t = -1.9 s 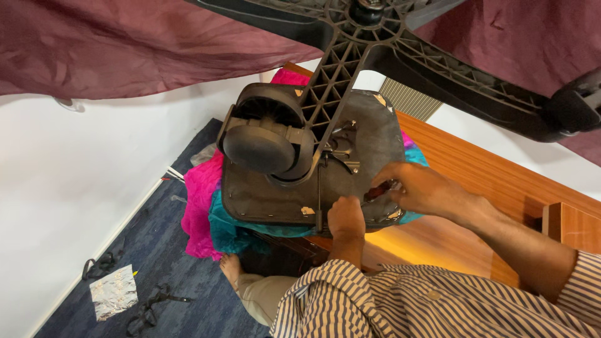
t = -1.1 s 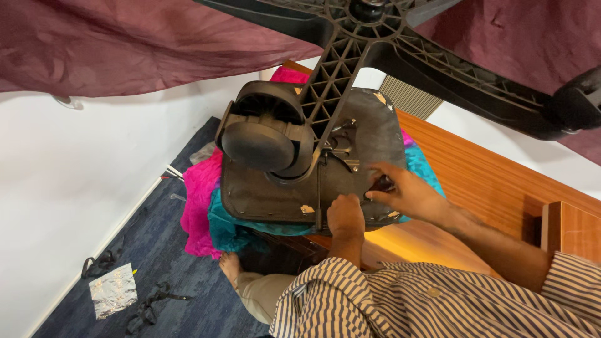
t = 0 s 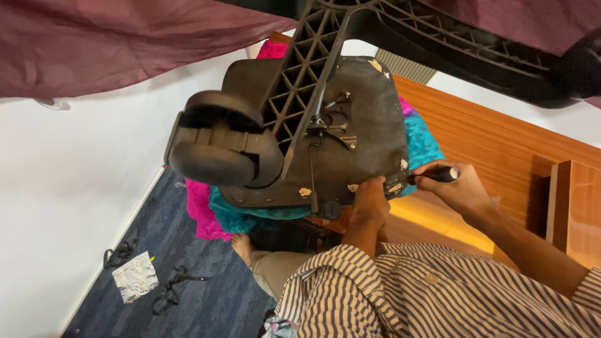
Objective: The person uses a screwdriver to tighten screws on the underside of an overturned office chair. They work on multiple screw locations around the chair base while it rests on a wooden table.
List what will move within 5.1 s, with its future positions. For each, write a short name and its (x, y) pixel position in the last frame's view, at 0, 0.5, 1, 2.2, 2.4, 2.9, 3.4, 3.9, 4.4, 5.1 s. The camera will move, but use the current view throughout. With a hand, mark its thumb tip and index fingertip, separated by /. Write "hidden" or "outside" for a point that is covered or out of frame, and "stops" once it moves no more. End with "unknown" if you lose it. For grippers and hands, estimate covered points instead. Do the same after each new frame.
red-handled screwdriver: (430, 176) (444, 181) (438, 179) (421, 159) (423, 160) (425, 157) (422, 155) (424, 156) (416, 150) (418, 150)
left hand: (382, 197)/(383, 177) (394, 212)/(399, 187) (400, 208)/(403, 183) (426, 172)/(417, 160) (428, 174)/(417, 161) (436, 170)/(429, 158) (432, 165)/(425, 149) (428, 169)/(421, 152) (426, 159)/(415, 142) (427, 159)/(411, 148)
right hand: (421, 183)/(417, 176) (435, 184)/(433, 180) (427, 184)/(425, 178) (431, 150)/(444, 144) (427, 151)/(437, 147) (428, 161)/(428, 145) (430, 155)/(428, 139) (430, 156)/(422, 143) (431, 146)/(428, 133) (432, 141)/(430, 127)

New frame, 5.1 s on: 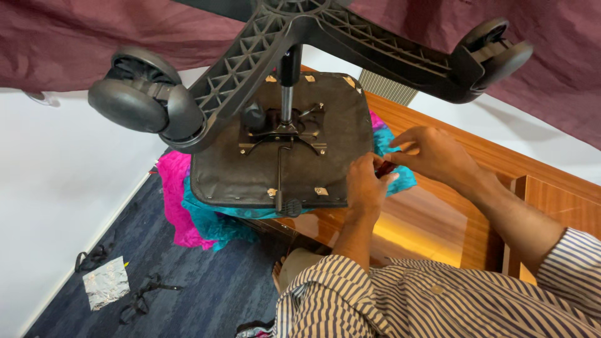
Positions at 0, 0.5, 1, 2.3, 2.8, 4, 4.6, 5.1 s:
red-handled screwdriver: (386, 167) (393, 167) (394, 167) (397, 173) (394, 172) (389, 167) (388, 175) (387, 172)
left hand: (395, 177)/(381, 165) (402, 171)/(394, 164) (400, 179)/(398, 163) (405, 179)/(398, 167) (402, 177)/(396, 165) (397, 177)/(389, 167) (402, 184)/(386, 177) (400, 181)/(385, 170)
right hand: (397, 158)/(396, 145) (404, 163)/(390, 156) (396, 167)/(389, 158) (399, 166)/(406, 165) (397, 161)/(406, 162) (394, 169)/(396, 153) (390, 172)/(393, 165) (391, 169)/(392, 160)

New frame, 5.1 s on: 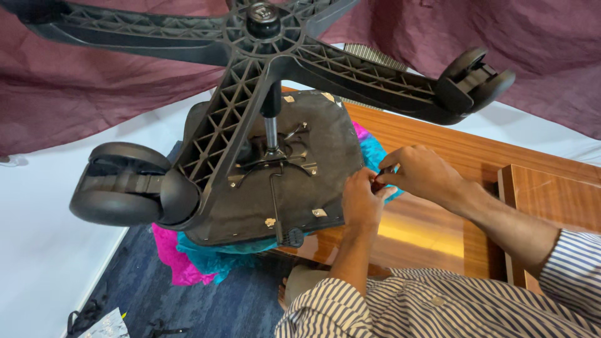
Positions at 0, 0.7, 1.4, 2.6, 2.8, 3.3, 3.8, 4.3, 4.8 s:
left hand: (392, 189)/(376, 180) (388, 188)/(382, 178) (398, 191)/(383, 178) (390, 189)/(386, 176) (392, 188)/(387, 176) (392, 185)/(391, 170) (390, 181)/(387, 170) (392, 190)/(390, 175) (395, 189)/(389, 178)
right hand: (382, 181)/(382, 171) (386, 177)/(391, 162) (396, 181)/(380, 174) (389, 178)/(385, 171) (385, 175)/(399, 174) (389, 178)/(390, 160) (389, 181)/(382, 163) (384, 175)/(403, 180) (397, 184)/(386, 178)

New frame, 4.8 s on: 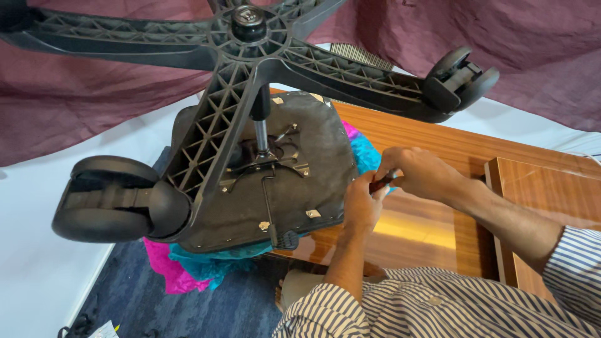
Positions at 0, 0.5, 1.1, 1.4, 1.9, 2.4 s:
right hand: (390, 183)/(378, 178) (383, 184)/(378, 174) (382, 189)/(380, 176) (382, 181)/(389, 179) (382, 186)/(377, 176) (381, 175)/(402, 178)

